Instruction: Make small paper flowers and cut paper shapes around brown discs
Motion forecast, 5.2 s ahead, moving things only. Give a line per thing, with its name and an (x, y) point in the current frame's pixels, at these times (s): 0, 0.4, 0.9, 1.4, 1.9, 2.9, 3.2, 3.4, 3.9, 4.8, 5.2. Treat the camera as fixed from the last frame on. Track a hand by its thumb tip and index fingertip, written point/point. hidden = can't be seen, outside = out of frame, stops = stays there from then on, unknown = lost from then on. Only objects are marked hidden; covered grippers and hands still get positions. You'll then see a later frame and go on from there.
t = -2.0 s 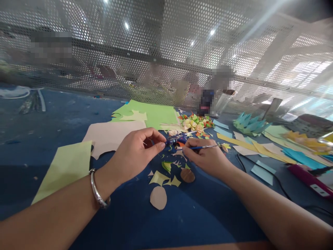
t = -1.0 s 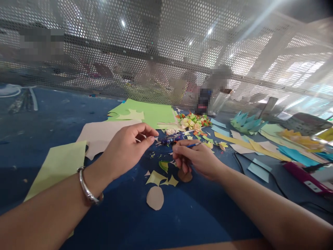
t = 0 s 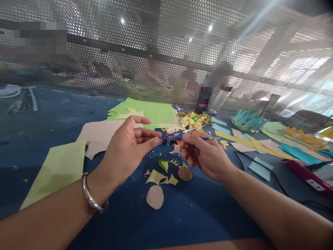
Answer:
blue pen-like craft tool: (185, 138) (186, 139) (202, 142) (192, 161) (180, 176) stops
tiny yellow paper piece: hidden hidden (156, 138) (156, 139) (159, 146) (168, 161) (168, 162) (168, 162) (169, 165) (169, 161) (169, 162)
left hand: (162, 139)/(151, 124) (162, 140)/(150, 123) (159, 138)/(149, 122) (158, 139)/(149, 124) (166, 151)/(161, 134) (175, 162)/(169, 137) (175, 162)/(169, 137) (177, 162)/(170, 136) (179, 170)/(173, 138) (175, 165)/(169, 143) (173, 165)/(169, 143)
right hand: (182, 134)/(183, 148) (184, 135)/(184, 148) (184, 136)/(185, 150) (181, 159)/(186, 165) (179, 154)/(179, 158) (171, 162)/(167, 163) (172, 162)/(168, 164) (170, 164)/(167, 164) (170, 169)/(166, 169) (171, 164)/(167, 164) (170, 163)/(166, 164)

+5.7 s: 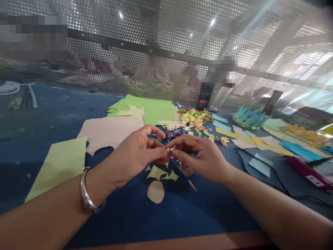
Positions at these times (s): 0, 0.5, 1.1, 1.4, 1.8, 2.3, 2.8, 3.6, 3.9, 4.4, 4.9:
green paper flower: (165, 162) (165, 162) (165, 162) (165, 162) (165, 162) (165, 162) (165, 162) (165, 162) (167, 162) (170, 143) (172, 141)
tiny yellow paper piece: (169, 149) (170, 152) (170, 149) (169, 148) (170, 148) (172, 149) (172, 147) (173, 149) (174, 149) (175, 143) hidden
left hand: (174, 151)/(166, 138) (177, 152)/(165, 139) (177, 153)/(166, 144) (175, 151)/(168, 147) (175, 150)/(168, 145) (176, 153)/(170, 146) (174, 148)/(169, 142) (156, 154)/(156, 158) (166, 157)/(166, 154) (171, 141)/(171, 143) (178, 145)/(174, 137)
right hand: (172, 153)/(167, 150) (173, 153)/(171, 153) (173, 150)/(171, 150) (174, 150)/(172, 150) (173, 151)/(171, 150) (173, 151)/(174, 153) (175, 148)/(175, 149) (176, 150)/(174, 150) (178, 149)/(175, 150) (179, 146)/(177, 145) (180, 144)/(180, 145)

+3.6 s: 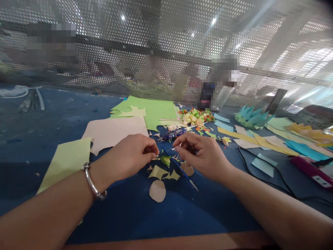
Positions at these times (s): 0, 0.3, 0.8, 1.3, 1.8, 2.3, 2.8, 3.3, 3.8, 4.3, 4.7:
green paper flower: (165, 160) (168, 161) (171, 142) (172, 140) (171, 135) (171, 136) (171, 137) (172, 139) (171, 141) (173, 145) (175, 147)
left hand: (157, 153)/(158, 158) (167, 156)/(167, 154) (172, 140)/(172, 143) (178, 145)/(174, 137) (175, 139)/(168, 130) (174, 142)/(170, 131) (174, 140)/(169, 130) (172, 144)/(169, 131) (175, 146)/(171, 132) (174, 151)/(168, 130) (176, 151)/(171, 133)
right hand: (177, 149)/(175, 150) (178, 149)/(176, 150) (179, 145)/(177, 145) (180, 143)/(181, 144) (177, 145)/(177, 143) (175, 147)/(175, 144) (174, 148)/(174, 145) (175, 147)/(174, 144) (177, 146)/(175, 146) (178, 149)/(175, 148) (181, 150)/(176, 150)

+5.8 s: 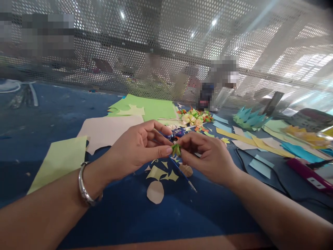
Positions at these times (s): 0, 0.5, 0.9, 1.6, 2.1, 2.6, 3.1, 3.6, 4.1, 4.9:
green paper flower: (176, 149) (173, 151) (175, 153) (174, 155) (171, 156) (169, 160) (169, 166) (174, 152) (176, 150) (176, 147)
left hand: (175, 150)/(171, 136) (173, 151)/(170, 150) (176, 154)/(171, 150) (174, 157)/(170, 152) (173, 157)/(169, 151) (172, 154)/(171, 150) (175, 149)/(174, 151) (173, 143)/(169, 139) (171, 150)/(173, 145) (170, 151)/(170, 153)
right hand: (180, 152)/(178, 153) (178, 154)/(176, 155) (178, 156)/(178, 157) (177, 157)/(177, 157) (176, 159)/(175, 159) (177, 163)/(168, 152) (179, 168)/(171, 164) (180, 156)/(175, 151) (180, 154)/(176, 148) (182, 152)/(177, 146)

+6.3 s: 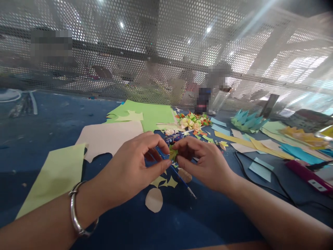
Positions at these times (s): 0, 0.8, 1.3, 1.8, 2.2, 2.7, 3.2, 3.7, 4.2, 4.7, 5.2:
green paper flower: (173, 153) (173, 156) (173, 156) (172, 157) (171, 157) (170, 155) (169, 155) (170, 161) (171, 160) (169, 162) (170, 159)
left hand: (172, 161)/(168, 157) (169, 159)/(168, 158) (169, 158)/(170, 158) (166, 157)/(169, 160) (164, 160)/(167, 160) (163, 158)/(163, 161) (161, 158)/(165, 163) (163, 161)/(167, 164) (163, 162)/(166, 166) (163, 162)/(164, 165) (164, 159)/(166, 160)
right hand: (179, 158)/(174, 154) (177, 159)/(172, 156) (177, 159)/(172, 157) (177, 160)/(172, 157) (175, 161)/(170, 158) (177, 158)/(171, 155) (177, 158)/(171, 160) (175, 161)/(171, 165) (176, 161)/(172, 165) (175, 161)/(172, 168) (176, 159)/(172, 164)

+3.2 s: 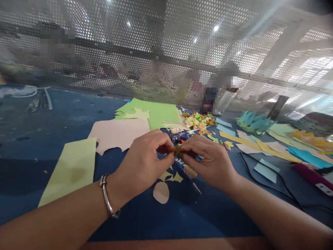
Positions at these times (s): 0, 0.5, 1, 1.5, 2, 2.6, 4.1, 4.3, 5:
green paper flower: (177, 150) (178, 156) (179, 154) (176, 156) (177, 154) (178, 152) (157, 126) (157, 125) (155, 122)
blue hot glue gun: (181, 136) (181, 136) (181, 136) (181, 136) (181, 136) (181, 136) (183, 137) (183, 136) (191, 116)
left hand: (169, 152)/(173, 157) (170, 156)/(174, 158) (171, 157)/(174, 160) (171, 156)/(172, 159) (172, 154)/(174, 155) (170, 152)/(173, 155) (157, 128)/(153, 125) (156, 125)/(151, 123) (154, 125)/(148, 122)
right hand: (184, 153)/(178, 155) (182, 156)/(178, 160) (183, 156)/(179, 160) (182, 156)/(179, 162) (183, 154)/(180, 159) (183, 154)/(178, 157) (191, 145)/(191, 144) (192, 142)/(192, 140) (196, 127)/(198, 131)

